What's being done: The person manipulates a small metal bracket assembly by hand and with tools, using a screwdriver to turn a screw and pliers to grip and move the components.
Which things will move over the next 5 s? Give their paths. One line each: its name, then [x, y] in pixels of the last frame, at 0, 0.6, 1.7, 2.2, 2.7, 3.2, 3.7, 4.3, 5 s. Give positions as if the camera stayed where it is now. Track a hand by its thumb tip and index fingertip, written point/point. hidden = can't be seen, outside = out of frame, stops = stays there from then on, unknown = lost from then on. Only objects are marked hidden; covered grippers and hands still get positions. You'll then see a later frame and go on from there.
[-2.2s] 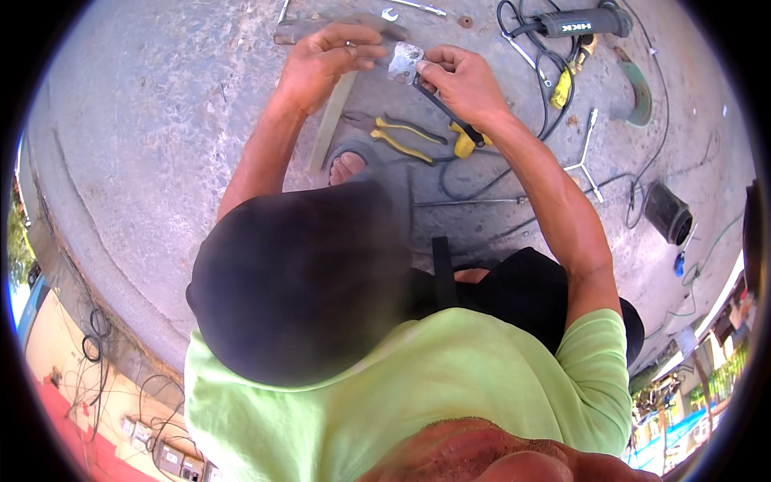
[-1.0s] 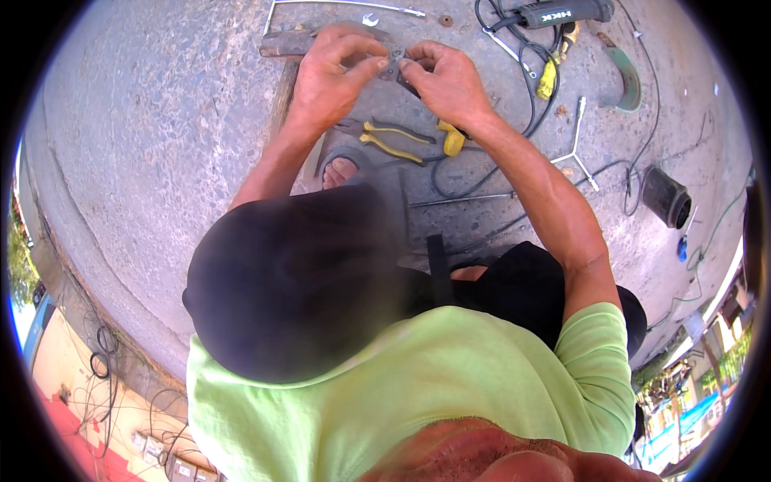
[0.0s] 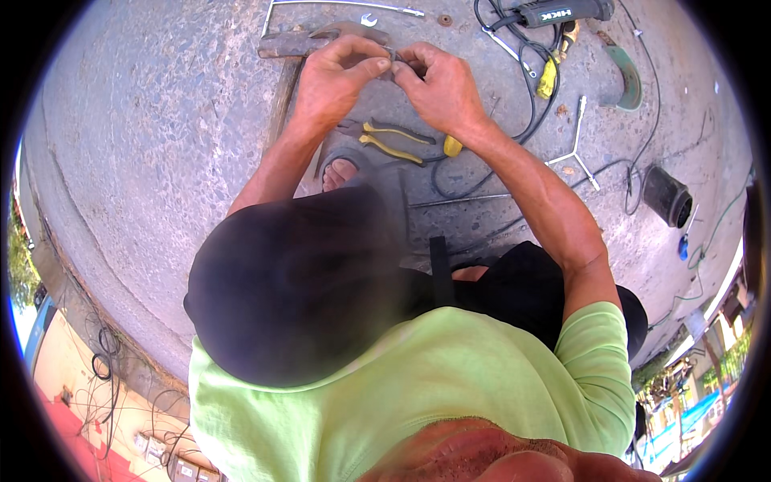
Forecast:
black metal bracket with silver plate: [393, 66] [385, 61] [385, 62] [372, 66] [389, 56] [421, 69] [451, 79] [457, 77] [456, 75]
left hand: [384, 64]/[383, 58] [375, 59]/[373, 50] [371, 73]/[367, 51] [364, 71]/[358, 57] [386, 62]/[377, 49] [410, 84]/[410, 53] [445, 95]/[441, 64] [450, 95]/[445, 62] [451, 90]/[446, 60]
right hand: [395, 69]/[401, 55] [389, 66]/[393, 56] [392, 73]/[390, 56] [385, 77]/[387, 59] [399, 57]/[392, 64] [429, 60]/[426, 68] [464, 73]/[464, 81] [468, 65]/[464, 84] [472, 63]/[464, 84]

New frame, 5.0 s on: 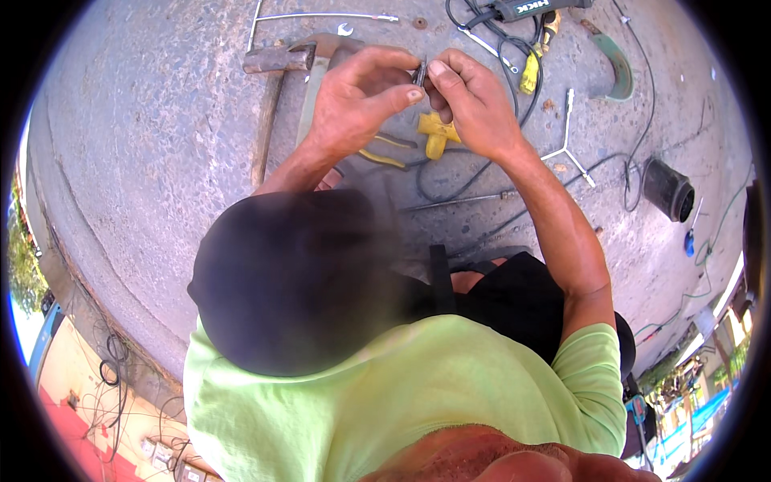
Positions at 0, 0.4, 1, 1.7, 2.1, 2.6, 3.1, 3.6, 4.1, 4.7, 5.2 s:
black metal bracket with silver plate: [420, 76] [423, 76] [420, 76] [419, 76] [416, 80] [402, 92] [407, 101] [416, 96] [415, 93] [414, 90] [406, 87]
left hand: [415, 91]/[410, 63] [418, 95]/[414, 64] [418, 96]/[412, 64] [417, 95]/[411, 64] [410, 92]/[408, 65] [386, 76]/[401, 51] [382, 91]/[402, 55] [396, 82]/[394, 43] [383, 72]/[394, 46] [378, 70]/[381, 49] [383, 76]/[383, 63]
right hand: [434, 63]/[431, 85] [436, 65]/[433, 83] [435, 69]/[429, 90] [430, 66]/[428, 87] [425, 72]/[428, 88] [404, 96]/[417, 57] [395, 88]/[420, 75] [408, 77]/[418, 80] [416, 72]/[420, 91] [408, 66]/[423, 90] [401, 82]/[420, 93]

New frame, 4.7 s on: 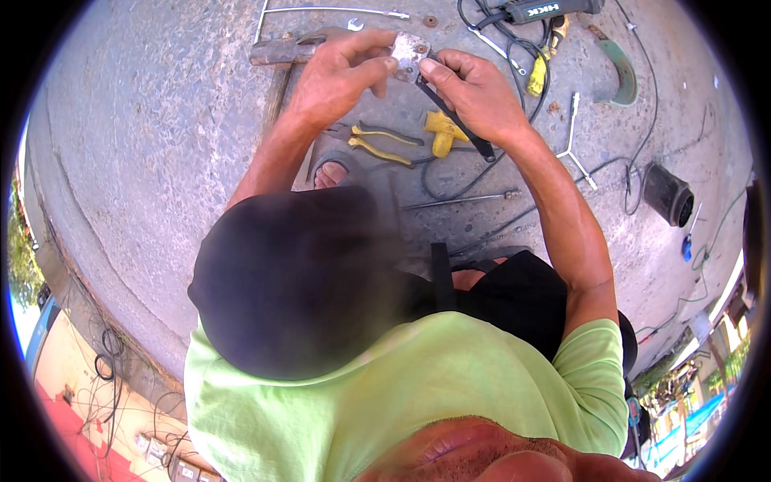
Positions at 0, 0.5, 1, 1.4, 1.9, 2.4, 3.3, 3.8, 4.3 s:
black metal bracket with silver plate: [426, 87] [418, 84] [410, 75] [457, 72] [503, 66] [522, 83] [506, 79] [498, 81] [489, 79]
small metal nut: hidden hidden hidden hidden hidden hidden hidden [438, 34] [470, 48]
left hand: [391, 65]/[393, 44] [395, 71]/[395, 59] [400, 76]/[392, 67] [387, 25]/[397, 21] [392, 64]/[390, 57] [407, 58]/[405, 54] [405, 64]/[404, 58] [433, 34]/[433, 32] [462, 50]/[462, 44]
right hand: [422, 63]/[435, 88] [415, 78]/[431, 91] [417, 71]/[418, 69] [463, 37]/[444, 53] [512, 36]/[496, 37] [528, 57]/[504, 43] [511, 50]/[484, 50] [504, 49]/[475, 48] [493, 47]/[465, 49]

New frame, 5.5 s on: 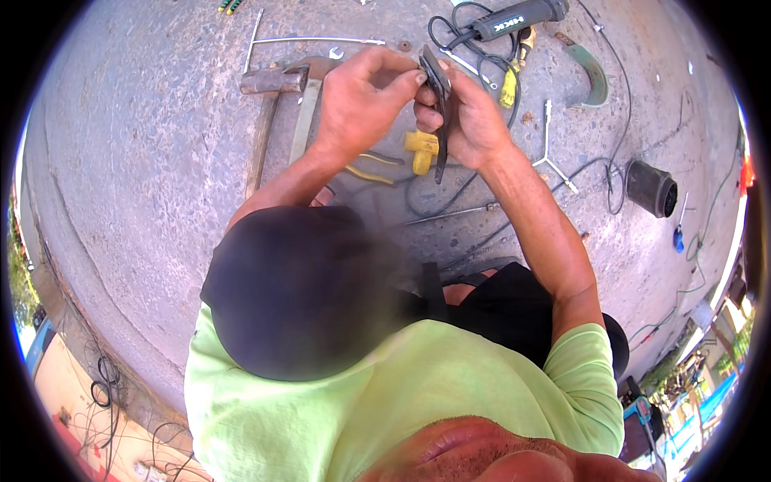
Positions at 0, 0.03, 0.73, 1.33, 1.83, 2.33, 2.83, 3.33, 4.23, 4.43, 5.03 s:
black metal bracket with silver plate: [441, 99] [441, 99] [437, 103] [435, 104] [434, 103] [433, 105] [432, 105] [434, 108] [412, 95] [432, 106] [451, 86]
left hand: [416, 79]/[408, 70] [415, 78]/[408, 70] [409, 79]/[403, 71] [406, 82]/[400, 74] [402, 82]/[396, 72] [405, 82]/[398, 76] [404, 81]/[398, 72] [406, 85]/[397, 78] [393, 87]/[386, 79] [315, 39]/[303, 34] [248, 48]/[246, 43]
right hand: [441, 62]/[425, 75] [441, 62]/[424, 75] [436, 65]/[415, 81] [433, 68]/[414, 81] [431, 68]/[412, 84] [431, 68]/[412, 86] [431, 70]/[410, 82] [428, 72]/[410, 83] [416, 89]/[407, 92] [429, 76]/[416, 80] [457, 50]/[436, 52]

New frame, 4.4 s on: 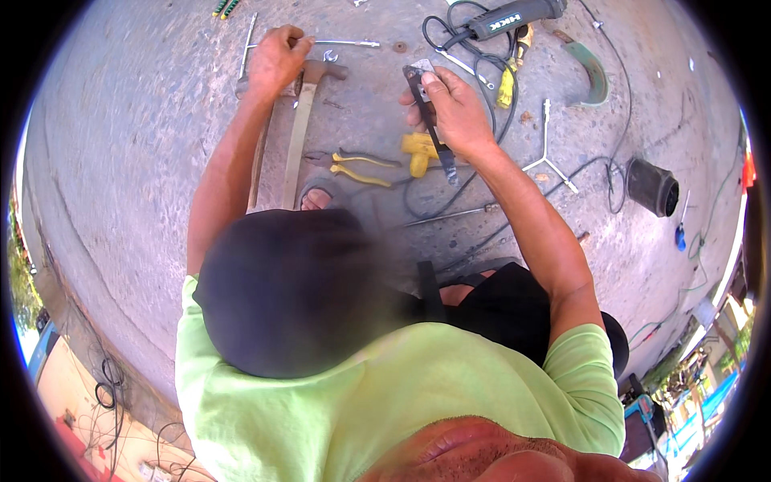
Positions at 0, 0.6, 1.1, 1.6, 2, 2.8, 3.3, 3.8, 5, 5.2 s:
black metal bracket with silver plate: [426, 108] [445, 88] [457, 84] [474, 89] [484, 86] [488, 86] [485, 85] [481, 83] [477, 82] [457, 84]
long chrome T-handle socket wrench: [316, 42] [306, 41] [326, 62] [355, 52] [362, 54] [348, 61] [346, 58] [345, 65] [307, 52] [328, 69]
left hand: [309, 43]/[298, 38] [243, 52]/[242, 47] [266, 65]/[276, 76] [238, 81]/[265, 84] [239, 87]/[269, 88] [265, 98]/[264, 86] [244, 97]/[245, 71] [254, 94]/[259, 79] [229, 84]/[252, 92] [273, 90]/[281, 93]
right hand: [423, 79]/[410, 83] [451, 52]/[430, 54] [465, 39]/[437, 51] [479, 43]/[453, 57] [492, 37]/[469, 49] [492, 36]/[470, 53] [485, 37]/[465, 54] [482, 37]/[465, 58] [485, 35]/[471, 54] [472, 34]/[457, 48]

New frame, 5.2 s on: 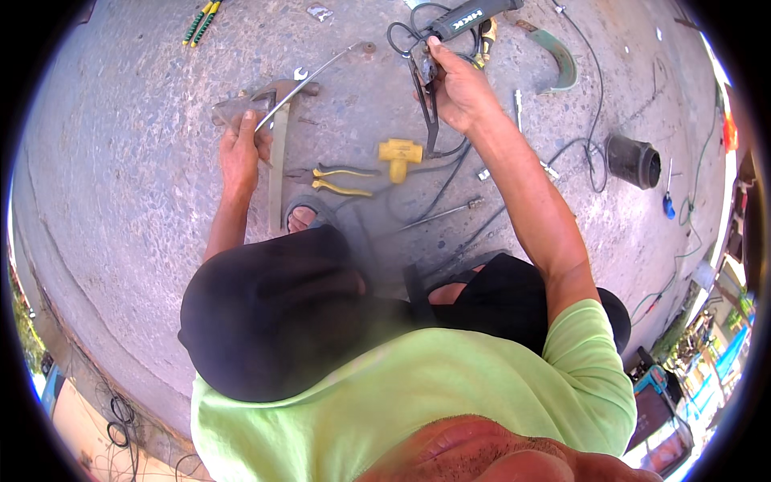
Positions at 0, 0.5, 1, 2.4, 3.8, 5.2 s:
black metal bracket with silver plate: [425, 87] [383, 104] [352, 110] [360, 111] [363, 112] [412, 88]
long chrome T-handle socket wrench: [299, 87] [371, 69] [371, 69] [371, 69] [371, 69] [330, 80]
left hand: [248, 113]/[256, 115] [363, 110]/[332, 66] [362, 99]/[331, 73] [342, 114]/[331, 83] [341, 113]/[341, 115] [324, 119]/[315, 113]
right hand: [435, 36]/[422, 51] [390, 56]/[377, 65] [373, 82]/[344, 97] [357, 102]/[361, 123] [356, 105]/[360, 125] [417, 62]/[393, 82]

